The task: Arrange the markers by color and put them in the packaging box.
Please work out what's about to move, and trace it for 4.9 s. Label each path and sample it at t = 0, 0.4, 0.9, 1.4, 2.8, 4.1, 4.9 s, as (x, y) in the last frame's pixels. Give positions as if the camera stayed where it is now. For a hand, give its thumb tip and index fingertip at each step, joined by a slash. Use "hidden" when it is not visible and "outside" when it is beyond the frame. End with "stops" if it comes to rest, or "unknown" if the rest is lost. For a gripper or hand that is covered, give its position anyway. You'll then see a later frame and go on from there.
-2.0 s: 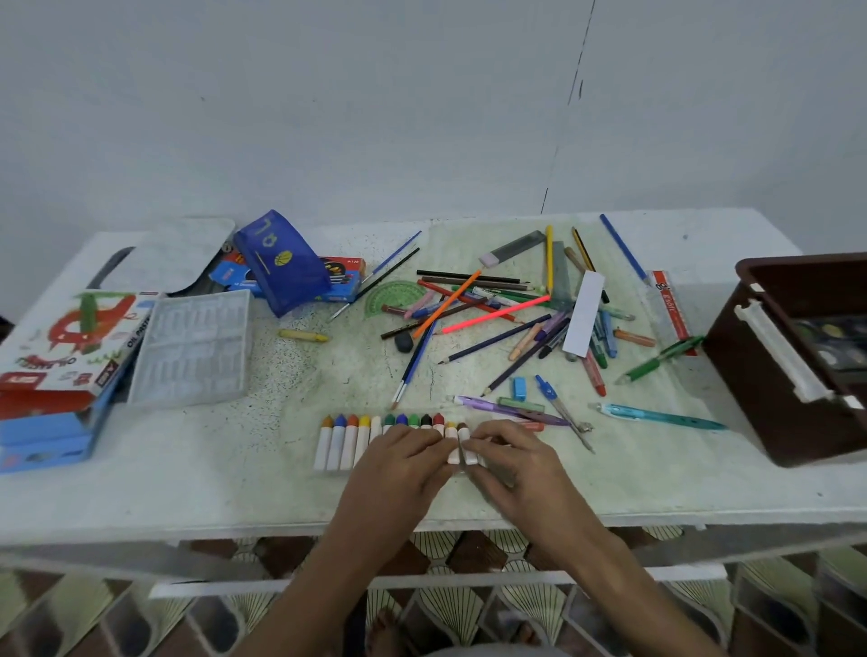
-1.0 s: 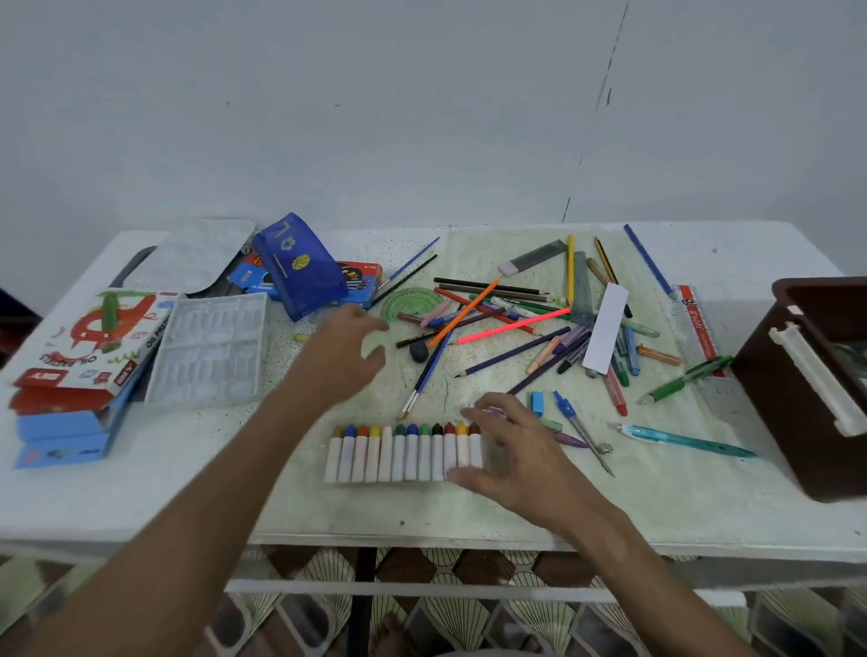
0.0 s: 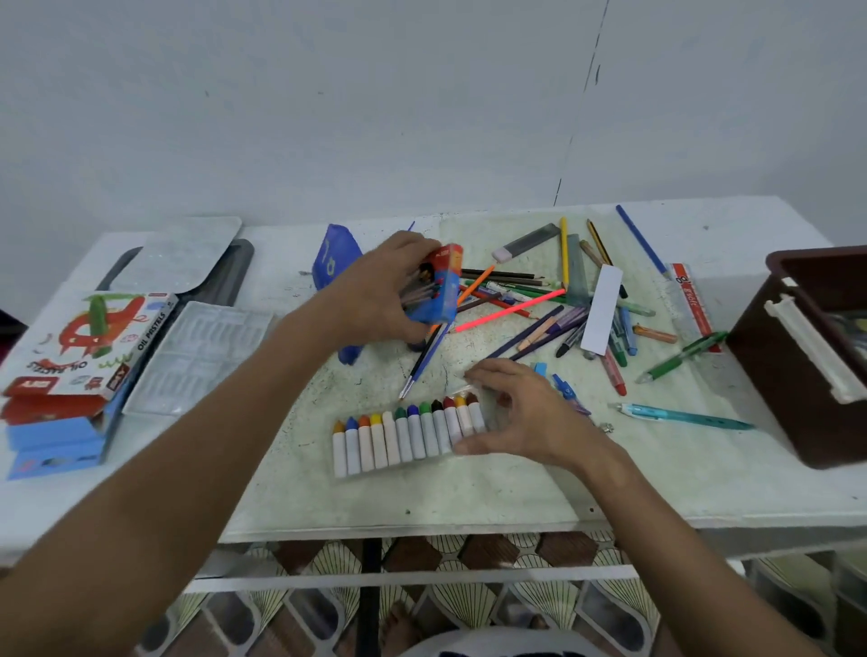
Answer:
tray of colored markers: (409, 436) (419, 441) (419, 441) (419, 441) (410, 384) (401, 408) hidden
blue and red water colour box: (431, 284) (534, 351) (560, 351) (510, 357) (540, 371) (518, 387) (458, 352)
blue stationery bag: (337, 264) (365, 304) stops
left hand: (433, 331)/(442, 250) (544, 400)/(553, 299) (476, 400)/(475, 309) (477, 399)/(461, 303) (424, 408)/(421, 332) (376, 444)/(362, 414) (353, 355)/(391, 346)
right hand: (452, 449)/(460, 370) (511, 407)/(530, 339) (595, 390)/(576, 350) (479, 419)/(482, 307) (495, 414)/(475, 330) (514, 422)/(499, 329) (451, 399)/(464, 288)

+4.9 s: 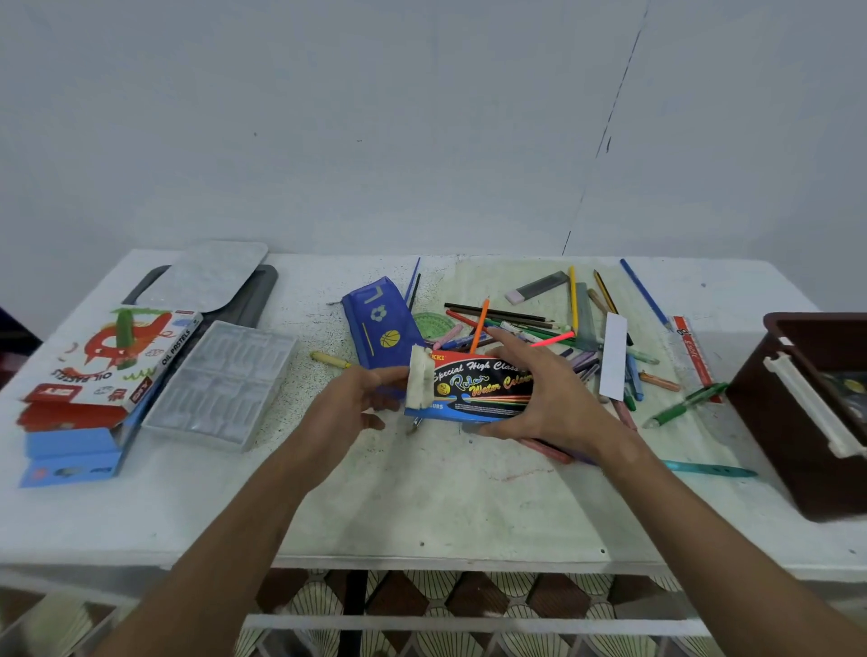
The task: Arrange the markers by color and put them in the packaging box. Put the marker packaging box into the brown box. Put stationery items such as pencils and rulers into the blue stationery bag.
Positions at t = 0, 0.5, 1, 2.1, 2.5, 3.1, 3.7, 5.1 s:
blue and red water colour box: (485, 386) (459, 376) (638, 328) outside outside outside outside hidden
clear plastic tray: (222, 382) (222, 382) (222, 382) (222, 382) (222, 382) (222, 382) (222, 382) (260, 383)
left hand: (378, 383)/(416, 376) (425, 419)/(437, 325) (547, 320)/(549, 283) outside/(855, 414) outside/(843, 417) outside outside (209, 389)/(194, 362)
right hand: (473, 431)/(488, 326) (450, 416)/(469, 304) (641, 393)/(673, 266) outside outside outside outside (274, 406)/(286, 376)

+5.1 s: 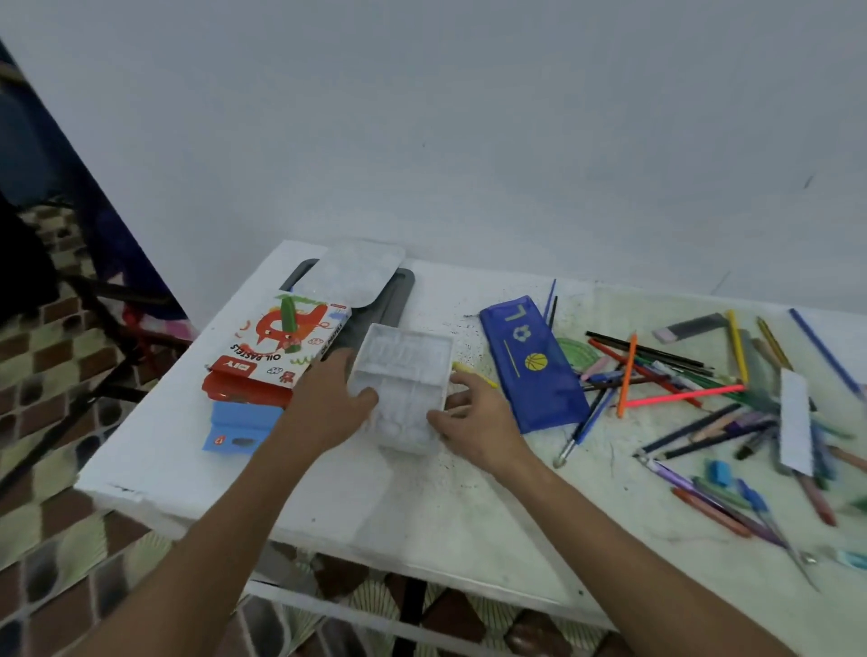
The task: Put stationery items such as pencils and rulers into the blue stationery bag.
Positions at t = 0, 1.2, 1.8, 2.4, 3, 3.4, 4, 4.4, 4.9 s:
blue stationery bag: (532, 363) (520, 342) (543, 339) (743, 361) (766, 447) (767, 446) (738, 447) stops
clear plastic tray: (401, 385) (468, 462) stops
green protractor: (576, 354) (576, 354) hidden hidden (576, 352) (578, 359) (590, 404) (582, 398) (572, 381)
thin black paintbrush: hidden hidden hidden hidden (518, 378) (512, 382) (497, 358) stops
left hand: (374, 386)/(358, 357) (495, 361)/(488, 350) (520, 329)/(508, 333) (649, 325)/(631, 311) (568, 365)/(572, 324) (574, 372)/(585, 330) (595, 409)/(609, 367) (593, 405)/(594, 374) (574, 401)/(586, 382)
right hand: (431, 414)/(441, 385) (502, 382)/(530, 351) (546, 354)/(564, 323) (770, 360)/(803, 314) (796, 436)/(826, 378) (800, 427)/(835, 376) (765, 434)/(794, 388) stops

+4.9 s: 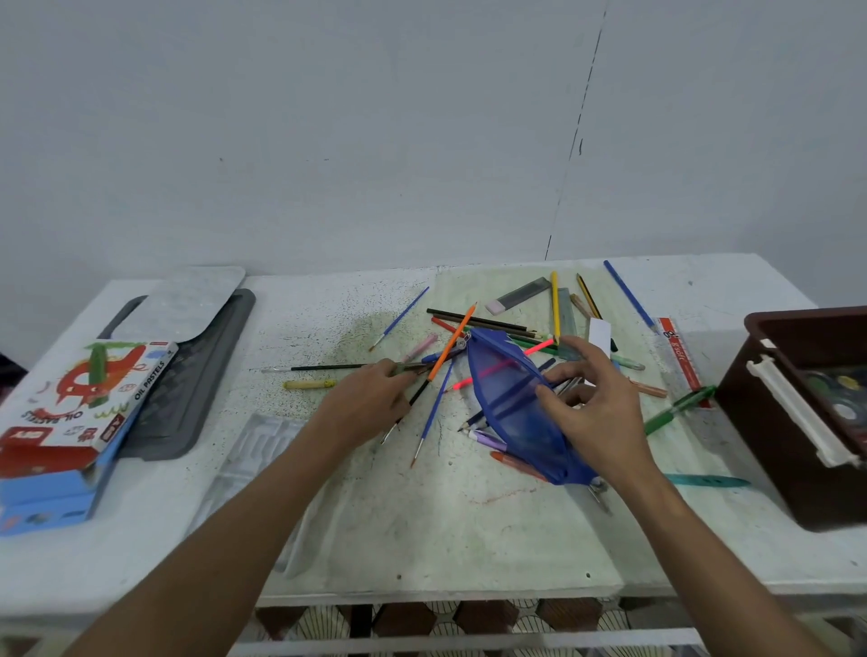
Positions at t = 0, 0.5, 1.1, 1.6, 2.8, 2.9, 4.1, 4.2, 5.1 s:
blue stationery bag: (523, 406) (526, 404) (624, 400) (646, 414) (646, 406) (643, 408) (678, 450) (679, 456) (685, 458)
green protractor: (400, 371) (393, 368) (587, 374) (643, 412) (645, 404) (635, 401) hidden hidden hidden
black eraser: hidden (406, 368) (613, 386) (656, 407) (653, 399) (651, 400) hidden hidden hidden
grey ruler with pink end: (518, 295) (518, 295) (518, 295) (537, 286) (584, 322) (595, 343) (683, 424) (682, 433) (682, 438)
translucent grey ruler: (566, 314) (566, 314) (566, 314) (566, 314) (564, 373) (575, 399) hidden hidden hidden
white ruler: (600, 337) (600, 337) (600, 337) (600, 337) hidden hidden hidden (617, 321) (643, 314)
red and white ruler: (681, 358) (681, 358) (681, 358) (681, 358) (681, 358) (681, 358) (681, 358) (681, 358) (692, 334)
left hand: (401, 390)/(416, 369) (415, 375)/(421, 361) (605, 373)/(592, 318) (540, 292)/(524, 269) (586, 336)/(581, 295) (603, 360)/(598, 331) (602, 337)/(602, 319) (628, 317)/(628, 310) (681, 357)/(686, 304)
right hand: (539, 386)/(556, 337) (542, 381)/(561, 333) (650, 379)/(682, 336) (678, 407)/(719, 363) (677, 395)/(722, 354) (677, 394)/(721, 356) (720, 451)/(772, 410) (728, 461)/(784, 418) (734, 468)/(790, 428)

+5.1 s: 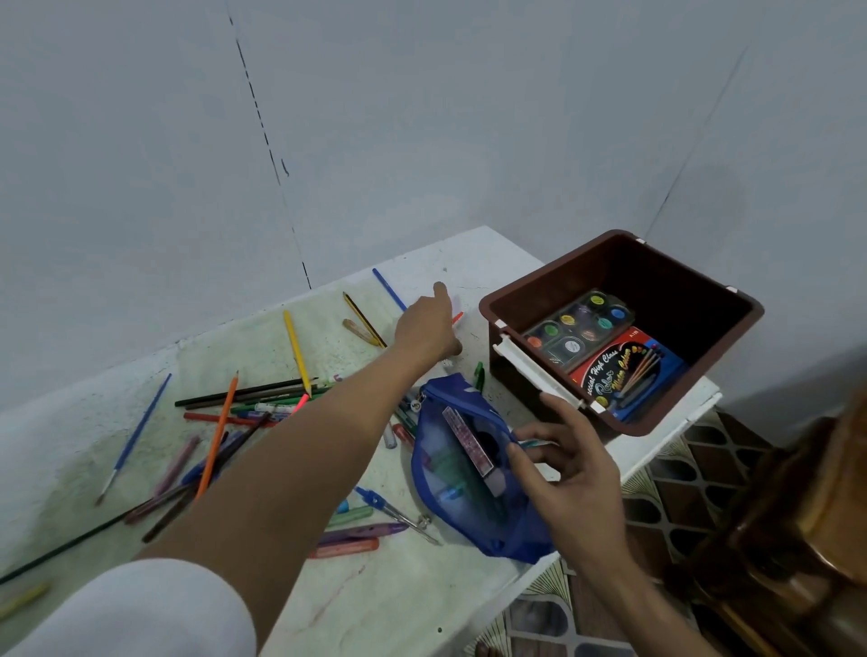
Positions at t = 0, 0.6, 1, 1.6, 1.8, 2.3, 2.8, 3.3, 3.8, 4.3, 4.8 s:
blue stationery bag: (474, 466) (459, 467) (444, 470) (441, 469) (449, 464) (445, 463) (440, 464) (442, 459) (442, 457) (437, 461) (439, 467)
grey ruler with pink end: (469, 442) (452, 453) (436, 468) hidden hidden hidden hidden hidden hidden hidden hidden
white ruler: (400, 331) (410, 324) (405, 489) (446, 440) (441, 455) (438, 450) (433, 460) hidden hidden hidden hidden
red and white ruler: (457, 321) (377, 326) (351, 497) (418, 460) (396, 484) (399, 460) (443, 442) (439, 448) (441, 447) (438, 448) (444, 463)
yellow and black striped pencil: (363, 318) (363, 318) (363, 318) (363, 318) (363, 318) (363, 318) (363, 318) (363, 318) (381, 343) (380, 400) (436, 461)
pale green pen: (360, 374) (360, 374) (360, 374) (360, 374) (360, 374) (360, 374) (360, 374) (381, 354) (372, 301) (369, 406) hidden
left hand: (455, 347)/(442, 296) (403, 313)/(404, 283) (391, 467)/(395, 445) (432, 410)/(419, 408) (441, 421)/(435, 415) (387, 495)/(371, 460) (431, 411)/(429, 427) (362, 363)/(371, 342) (378, 322)/(356, 304) (382, 390)/(374, 372) (445, 417)/(444, 426)
right hand: (512, 454)/(535, 399) (489, 437)/(515, 383) (472, 436)/(501, 385) (465, 442)/(492, 390) (476, 438)/(500, 389) (485, 436)/(508, 391) (477, 434)/(501, 386) (484, 435)/(505, 385) (480, 437)/(497, 389) stops

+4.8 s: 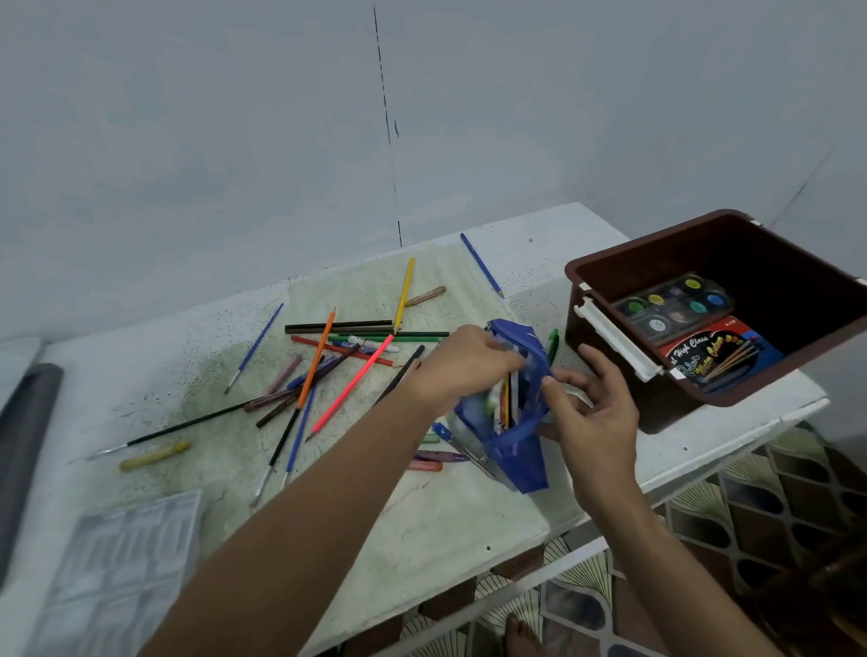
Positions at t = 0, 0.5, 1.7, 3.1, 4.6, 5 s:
blue stationery bag: (507, 406) (514, 409) (511, 409) (586, 305) (508, 397) (511, 403)
red and white ruler: (513, 400) (513, 395) (507, 395) (561, 283) (497, 380) hidden
yellow and black striped pencil: (505, 400) (504, 395) (494, 402) (557, 285) (488, 382) hidden
blue drawing compass: (461, 448) (458, 444) (378, 431) (550, 320) hidden hidden
purple pen: (436, 455) (436, 455) (402, 440) hidden hidden hidden
turquoise pen: hidden hidden hidden (550, 427) (455, 396) hidden
left hand: (518, 363)/(515, 374) (440, 435)/(461, 419) (367, 438)/(376, 383) (506, 367)/(503, 335) (472, 370)/(464, 338) (532, 343)/(492, 301)
right hand: (548, 381)/(576, 342) (560, 388)/(586, 355) (552, 388)/(581, 350) (659, 269)/(691, 215) (551, 368)/(576, 333) (544, 370)/(570, 332)

